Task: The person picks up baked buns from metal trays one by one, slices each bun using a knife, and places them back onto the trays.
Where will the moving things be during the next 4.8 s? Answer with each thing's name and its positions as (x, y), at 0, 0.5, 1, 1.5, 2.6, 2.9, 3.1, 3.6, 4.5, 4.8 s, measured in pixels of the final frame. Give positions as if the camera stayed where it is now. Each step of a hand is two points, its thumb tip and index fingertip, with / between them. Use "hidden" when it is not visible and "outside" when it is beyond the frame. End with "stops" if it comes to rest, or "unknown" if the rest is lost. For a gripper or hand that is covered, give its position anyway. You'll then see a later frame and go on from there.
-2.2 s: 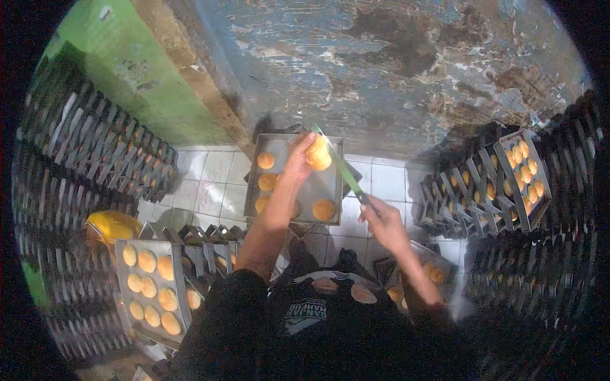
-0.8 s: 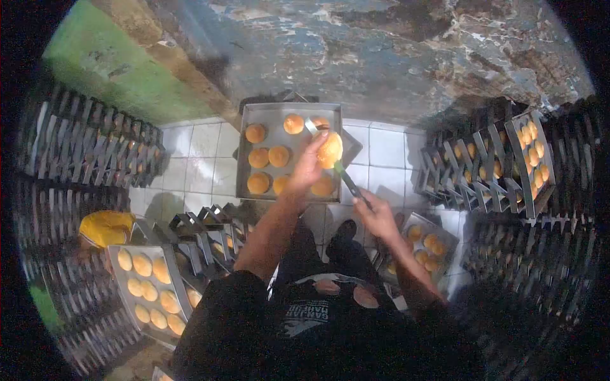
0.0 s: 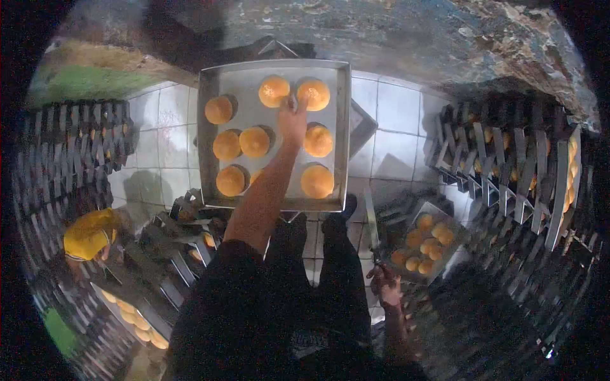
long knife with black handle: (373, 233) (380, 188) (403, 286) (431, 300) (413, 330) (415, 304) (394, 306) (362, 239) (356, 219) (357, 188)
round golden bun: (313, 94) (326, 101) (304, 139) (371, 194) (360, 222) (383, 244) (355, 212) (344, 171) (318, 106) (318, 106)
left hand: (308, 100)/(298, 102) (330, 95)/(321, 90) (233, 131)/(291, 104) (339, 190)/(381, 159) (373, 237)/(379, 183) (413, 269)/(429, 223) (360, 225)/(374, 175) (327, 161)/(344, 149) (289, 91)/(278, 88) (281, 93)/(283, 86)
right hand: (378, 270)/(373, 275) (381, 251)/(376, 247) (397, 326)/(398, 294) (417, 329)/(418, 304) (410, 357)/(412, 330) (413, 330)/(411, 303) (397, 337)/(395, 314) (371, 280)/(368, 258) (362, 269)/(359, 272) (363, 263)/(361, 252)

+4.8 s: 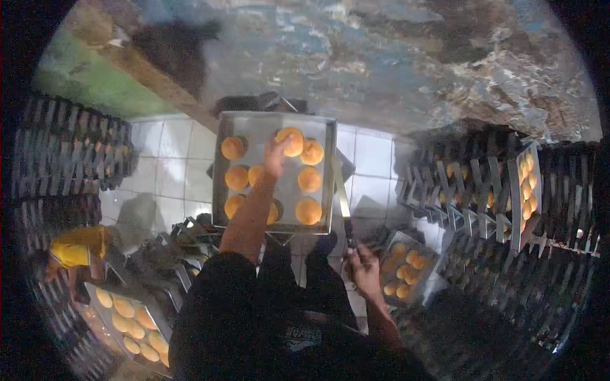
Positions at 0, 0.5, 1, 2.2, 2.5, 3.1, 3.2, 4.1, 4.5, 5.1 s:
long knife with black handle: (343, 202) (349, 219) (380, 237) (358, 234) (342, 229) (302, 204) (300, 202) (347, 301) (354, 322) (368, 348)
round golden bun: (290, 142) (303, 159) (332, 183) (334, 198) (325, 198) (299, 177) (294, 172) (276, 138) stops
left hand: (291, 140)/(291, 135) (279, 140)/(302, 137) (317, 166)/(333, 166) (346, 199)/(344, 168) (330, 194)/(331, 165) (289, 164)/(291, 153) (283, 160)/(285, 149) (387, 247)/(384, 234) (380, 275)/(376, 270) (376, 260)/(372, 256)
right hand: (350, 252)/(347, 246) (362, 273)/(361, 248) (387, 285)/(384, 261) (365, 265)/(360, 244) (354, 264)/(350, 246) (313, 232)/(311, 222) (313, 235)/(313, 225) (342, 322)/(341, 318) (340, 344)/(342, 342) (367, 347)/(363, 346)

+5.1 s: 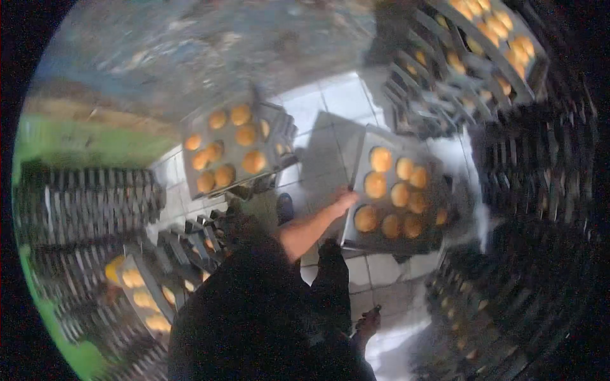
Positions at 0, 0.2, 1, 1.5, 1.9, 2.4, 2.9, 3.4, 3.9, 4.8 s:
long knife with black handle: (376, 311) (399, 274) (299, 152) (292, 134) (272, 86) (152, 95) (153, 98) (157, 92) (160, 97) (172, 106)
square metal tray of buns: (395, 192) (336, 173) (200, 138) (208, 135) stops
round golden bun: (412, 226) (376, 205) (218, 121) (237, 118) (234, 108) (141, 103) (148, 99) (168, 99) (174, 102) (179, 105)
round golden bun: (417, 201) (370, 175) (203, 114) (221, 113) (221, 113) (221, 113) hidden hidden hidden hidden
round golden bun: (417, 176) (362, 144) (188, 111) (201, 109) stops
round golden bun: (405, 169) (340, 140) (187, 127) (193, 127) stops
round golden bun: (400, 195) (344, 172) (199, 133) (206, 134) stops
left hand: (355, 193)/(353, 192) (286, 195)/(287, 192) (183, 175)/(181, 175) (227, 110)/(228, 113) (225, 103)/(229, 105) (134, 104)/(143, 94) (137, 97)/(145, 90) (151, 91)/(160, 85) (158, 91)/(166, 85) (161, 92)/(167, 81)
right hand: (372, 310)/(371, 309) (385, 290)/(385, 288) (302, 191)/(310, 186) (297, 166)/(302, 162) (289, 121)/(294, 120) (165, 111)/(167, 98) (164, 121)/(168, 105) (165, 112)/(170, 101) (167, 112)/(171, 104) (179, 118)/(185, 112)

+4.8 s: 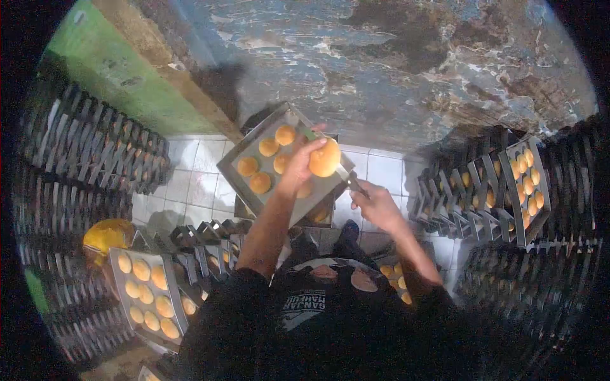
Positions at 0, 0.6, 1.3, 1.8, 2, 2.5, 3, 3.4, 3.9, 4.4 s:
long knife with black handle: (340, 170) (337, 177) (371, 227) (358, 188) (343, 157) (317, 149) (331, 156) (335, 164) (339, 174) (337, 177)
round golden bun: hidden hidden (303, 150) (313, 154) (306, 140) (288, 129) (305, 139) (307, 144) (321, 157) (329, 165)
left hand: (325, 141)/(326, 127) (314, 136)/(316, 128) (301, 147)/(297, 149) (320, 153)/(306, 146) (300, 133)/(305, 131) (268, 117)/(281, 115) (294, 124)/(302, 122) (298, 129)/(305, 127) (319, 141)/(324, 130) (326, 147)/(330, 137)
right hand: (354, 194)/(351, 184) (356, 204)/(353, 193) (381, 252)/(380, 249) (374, 221)/(371, 219) (356, 186)/(352, 180) (334, 190)/(333, 176) (346, 196)/(343, 181) (355, 202)/(350, 191) (351, 200)/(348, 189) (345, 195)/(342, 186)

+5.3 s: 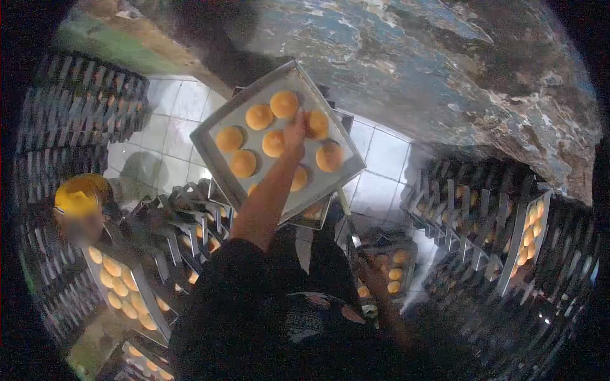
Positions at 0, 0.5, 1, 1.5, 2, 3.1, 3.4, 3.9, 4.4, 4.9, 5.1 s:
long knife with black handle: (349, 221) (353, 217) (356, 187) (321, 194) (332, 225) (359, 228) (353, 230) (346, 207) (319, 172) (334, 198) (331, 192)
round golden bun: (284, 105) (287, 113) (263, 97) (266, 142) (275, 154) (332, 194) (324, 192) (330, 180) (316, 153) (291, 97) (291, 97)
left hand: (305, 113)/(309, 117) (295, 115)/(287, 102) (254, 88)/(261, 85) (224, 127)/(253, 119) (229, 138)/(260, 128) (329, 186)/(337, 170) (327, 190)/(334, 157) (340, 171)/(341, 138) (316, 137)/(315, 123) (256, 89)/(255, 87) (260, 106)/(247, 102)
right hand: (360, 267)/(361, 258) (359, 259)/(360, 251) (363, 244)/(361, 233) (340, 263)/(346, 236) (346, 282)/(352, 256) (364, 275)/(366, 250) (362, 279)/(361, 260) (356, 248)/(355, 225) (330, 200)/(328, 188) (348, 251)/(346, 244) (345, 246)/(343, 241)

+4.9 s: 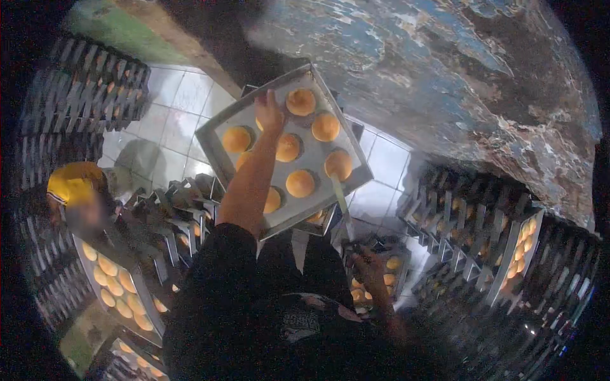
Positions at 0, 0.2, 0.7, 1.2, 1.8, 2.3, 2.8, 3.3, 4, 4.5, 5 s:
long knife with black handle: (342, 208) (340, 202) (339, 175) (343, 216) (384, 249) (376, 245) (352, 231) (334, 220) (292, 157) (335, 224) (348, 197)
round golden bun: (266, 120) (269, 117) (280, 122) (291, 173) (350, 230) (349, 230) (327, 202) (300, 175) (295, 153) (277, 119) (277, 119)
round golden bun: (286, 147) (286, 147) (286, 147) (286, 147) (286, 147) (286, 147) hidden hidden hidden (284, 147) (304, 158)
left hand: (270, 91)/(268, 87) (272, 108)/(258, 102) (280, 117)/(275, 113) (250, 136)/(279, 127) (338, 190)/(356, 181) (347, 201)/(358, 192) (317, 176)/(329, 164) (285, 146)/(304, 146) (280, 131)/(293, 130) (275, 135)/(266, 133) (308, 146)/(303, 142)
right hand: (353, 260)/(351, 253) (351, 255)/(349, 250) (352, 235)/(349, 225) (355, 272)/(358, 250) (384, 290)/(383, 270) (375, 281)/(373, 259) (360, 269)/(358, 246) (347, 259)/(346, 240) (304, 195)/(304, 181) (340, 255)/(342, 246) (356, 246)/(355, 236)

